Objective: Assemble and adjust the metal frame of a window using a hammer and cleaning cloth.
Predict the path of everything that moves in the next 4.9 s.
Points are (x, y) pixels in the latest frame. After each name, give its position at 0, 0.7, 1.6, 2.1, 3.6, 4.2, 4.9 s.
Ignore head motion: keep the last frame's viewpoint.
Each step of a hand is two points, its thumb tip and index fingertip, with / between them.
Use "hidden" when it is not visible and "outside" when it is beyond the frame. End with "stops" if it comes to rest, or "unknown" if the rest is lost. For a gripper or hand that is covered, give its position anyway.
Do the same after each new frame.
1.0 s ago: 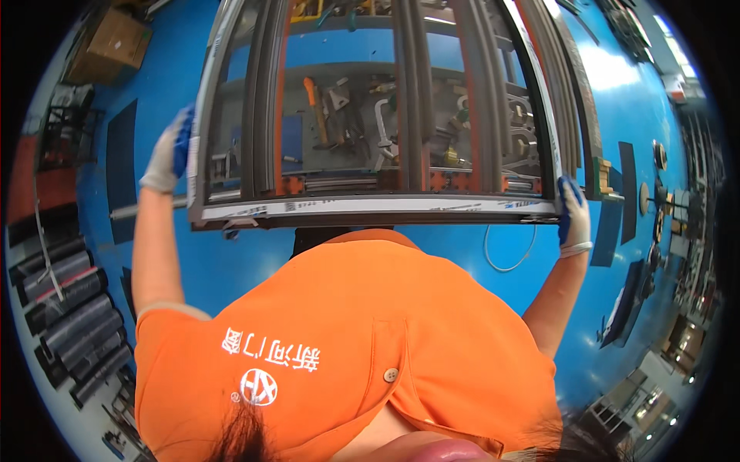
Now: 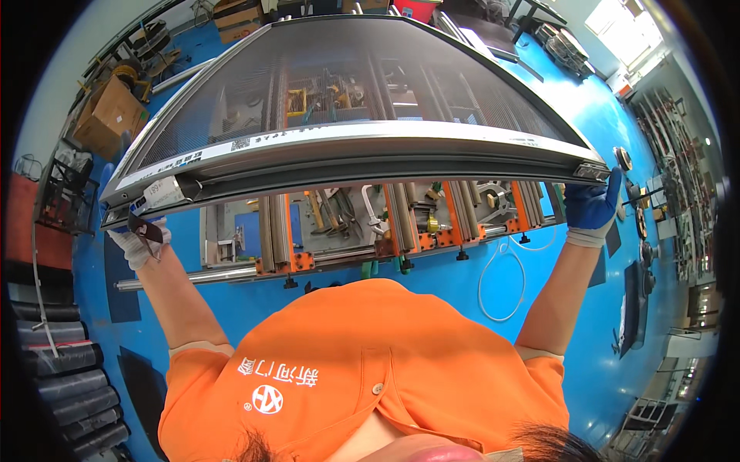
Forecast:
metal window frame with mesh screen: (343, 75) (343, 88) (351, 85) (347, 87) (336, 89) (340, 99) (350, 104)
left hand: (103, 184)/(117, 150) (109, 204)/(115, 178) (118, 209)/(126, 188) (123, 212)/(127, 189) (112, 213)/(119, 191) (123, 179)/(135, 150) (132, 182)/(150, 166)
right hand: (610, 177)/(594, 156) (518, 154)/(489, 124) (535, 190)/(529, 158) (528, 167)/(508, 151) (576, 197)/(560, 173) (539, 197)/(527, 188) (501, 125)/(490, 102)

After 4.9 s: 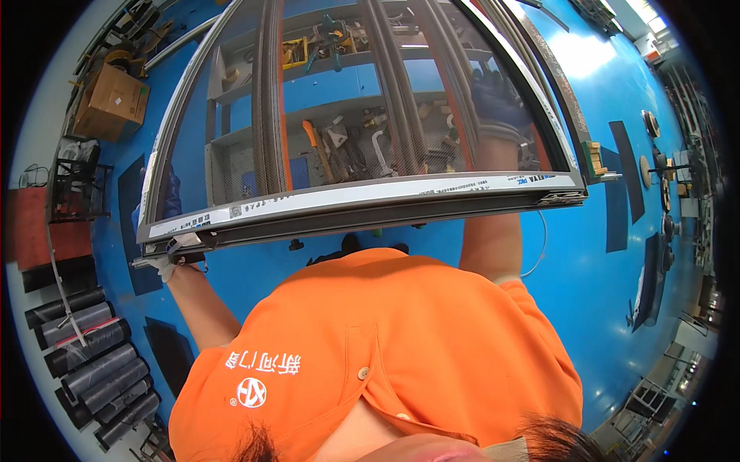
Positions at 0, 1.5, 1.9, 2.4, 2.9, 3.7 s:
metal window frame with mesh screen: (347, 81) (330, 83) (324, 80) (317, 73) (327, 74) (357, 70)
left hand: (143, 188)/(157, 167) (156, 205)/(153, 178) (164, 210)/(160, 179) (171, 218)/(174, 195) (230, 215)/(233, 224) (239, 120)/(230, 137)
right hand: (513, 90)/(501, 66) (492, 113)/(476, 97) (490, 110)/(448, 89) (531, 158)/(513, 135) (509, 181)/(509, 188) (472, 96)/(485, 104)

